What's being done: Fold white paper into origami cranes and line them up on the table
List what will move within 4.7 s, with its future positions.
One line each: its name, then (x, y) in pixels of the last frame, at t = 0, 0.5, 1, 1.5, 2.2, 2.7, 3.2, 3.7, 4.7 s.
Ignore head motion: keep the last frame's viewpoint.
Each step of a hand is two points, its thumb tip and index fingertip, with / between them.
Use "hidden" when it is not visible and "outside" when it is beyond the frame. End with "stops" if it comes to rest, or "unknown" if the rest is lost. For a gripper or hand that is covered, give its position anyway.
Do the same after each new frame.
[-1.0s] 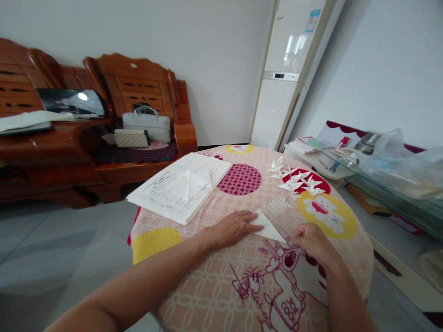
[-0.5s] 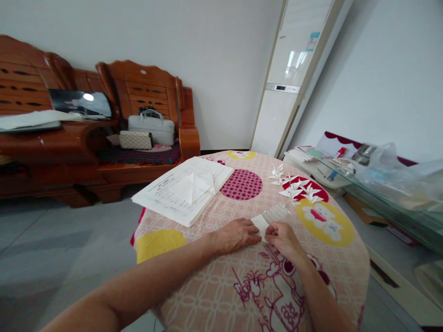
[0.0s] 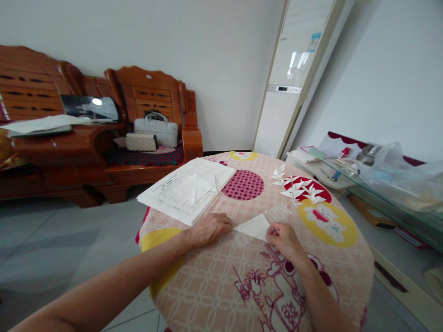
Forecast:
small white origami paper square: (258, 228) (260, 228) (266, 228) (262, 220) (262, 220) (269, 222) (277, 218) (258, 232) (259, 233)
left hand: (230, 230)/(230, 235) (261, 219)/(259, 218) (272, 219)/(265, 219) (266, 210)/(258, 210) (266, 209)/(258, 214) (269, 220)/(255, 221) (265, 225)/(255, 227) (251, 227)/(256, 213) (254, 241)/(257, 218)
right hand: (270, 237)/(269, 238) (268, 235)/(268, 239) (282, 221)/(278, 223) (279, 223)/(277, 227) (284, 224)/(284, 215) (289, 223)/(289, 217) (295, 223)/(297, 217) (274, 235)/(273, 236) (267, 239)/(267, 234)

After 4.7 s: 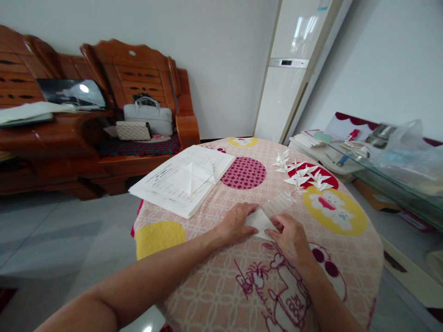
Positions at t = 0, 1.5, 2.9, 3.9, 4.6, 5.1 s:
small white origami paper square: (260, 223) (263, 226) (264, 230) (260, 227) (262, 227) (268, 229)
left hand: (256, 232)/(258, 207) (253, 231)/(265, 210) (258, 231)/(266, 225) (245, 227)/(258, 223) (252, 228)/(262, 224) (257, 246)/(269, 230)
right hand: (270, 229)/(269, 224) (266, 215)/(266, 219) (268, 218)/(269, 224) (268, 218)/(269, 224) (268, 218)/(269, 222) (279, 233)/(278, 232)

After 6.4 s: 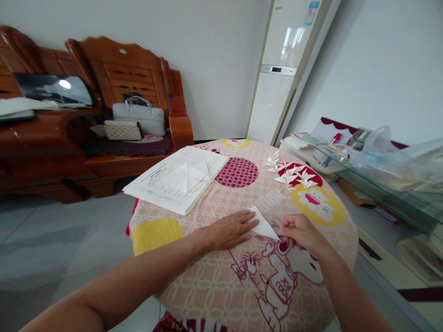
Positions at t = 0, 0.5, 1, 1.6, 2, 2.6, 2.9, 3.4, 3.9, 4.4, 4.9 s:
small white origami paper square: (261, 224) (259, 223) (258, 222) (255, 223) (253, 222) (249, 221) (249, 220) (253, 224) (254, 213) (254, 202) (253, 202)
left hand: (251, 238)/(260, 223) (251, 240)/(263, 230) (251, 243)/(265, 236) (251, 243)/(265, 235) (239, 240)/(251, 233) (216, 230)/(227, 224) (231, 214)/(233, 207) (247, 222)/(245, 212) (241, 184)/(242, 190) (246, 190)/(239, 197) (229, 176)/(229, 183)
right hand: (280, 232)/(281, 233) (272, 228)/(272, 229) (274, 236)/(274, 236) (262, 220)/(256, 213) (260, 221)/(256, 213) (261, 222)/(256, 214) (258, 219)/(259, 214) (258, 217)/(261, 216) unknown

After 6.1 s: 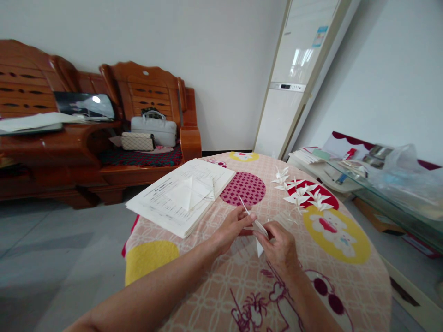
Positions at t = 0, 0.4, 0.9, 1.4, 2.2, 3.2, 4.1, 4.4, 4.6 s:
small white origami paper square: (259, 229) (260, 228) (259, 227) (256, 238) (255, 241) (254, 230) stops
left hand: (256, 215)/(253, 209) (256, 217)/(255, 208) (251, 225)/(254, 215) (238, 229)/(247, 208) (246, 255)/(260, 238) (243, 226)/(238, 232) (242, 224)/(236, 227) stops
right hand: (258, 232)/(260, 234) (264, 230)/(256, 223) (275, 222)/(277, 237) (272, 238)/(275, 246) (276, 250)/(257, 235) (266, 234)/(263, 224) (266, 232)/(259, 229) stops

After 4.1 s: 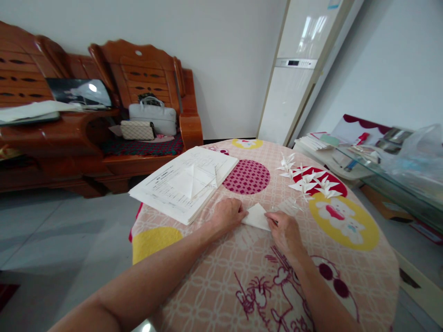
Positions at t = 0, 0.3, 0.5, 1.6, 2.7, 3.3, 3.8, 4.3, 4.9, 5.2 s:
small white origami paper square: (256, 218) (256, 218) (256, 218) (262, 219) (262, 216) (264, 219) (259, 216) (254, 217) (261, 219) (259, 204)
left hand: (245, 212)/(239, 214) (245, 211)/(239, 214) (244, 210)/(238, 213) (250, 222)/(263, 220) (251, 225)/(268, 224) (252, 225)/(267, 224) (241, 229)/(256, 228) (219, 224)/(229, 226) (253, 216)/(250, 215) (254, 201)/(247, 206)
right hand: (270, 219)/(262, 216) (270, 219)/(262, 216) (270, 218)/(262, 217) (273, 225)/(267, 216) (268, 226)/(268, 229) (281, 224)/(278, 225) (269, 227)/(262, 218) (269, 227)/(262, 218) (276, 214)/(274, 211) (278, 215)/(274, 213)

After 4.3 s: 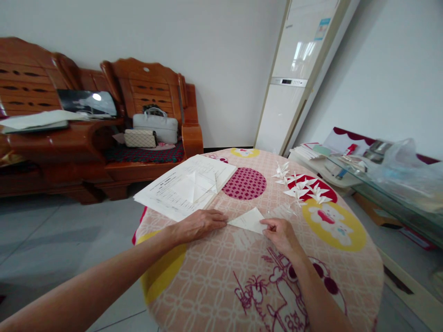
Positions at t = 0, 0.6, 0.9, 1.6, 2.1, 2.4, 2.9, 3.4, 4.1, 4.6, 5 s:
small white origami paper square: (251, 221) (258, 222) (256, 208) (255, 226) (262, 224) (258, 226) (258, 218) (259, 225) stops
left hand: (219, 227)/(228, 229) (251, 219)/(248, 218) (251, 205)/(245, 210) (240, 210)/(241, 200) (248, 238)/(262, 222) (245, 234)/(261, 220) (237, 226)/(257, 217) unknown
right hand: (266, 230)/(259, 222) (272, 217)/(270, 216) (273, 218)/(269, 217) (268, 224)/(274, 209) (275, 218)/(276, 212) (265, 243)/(260, 218) (274, 233)/(259, 222) (272, 232)/(266, 228) (272, 220)/(271, 226) stops

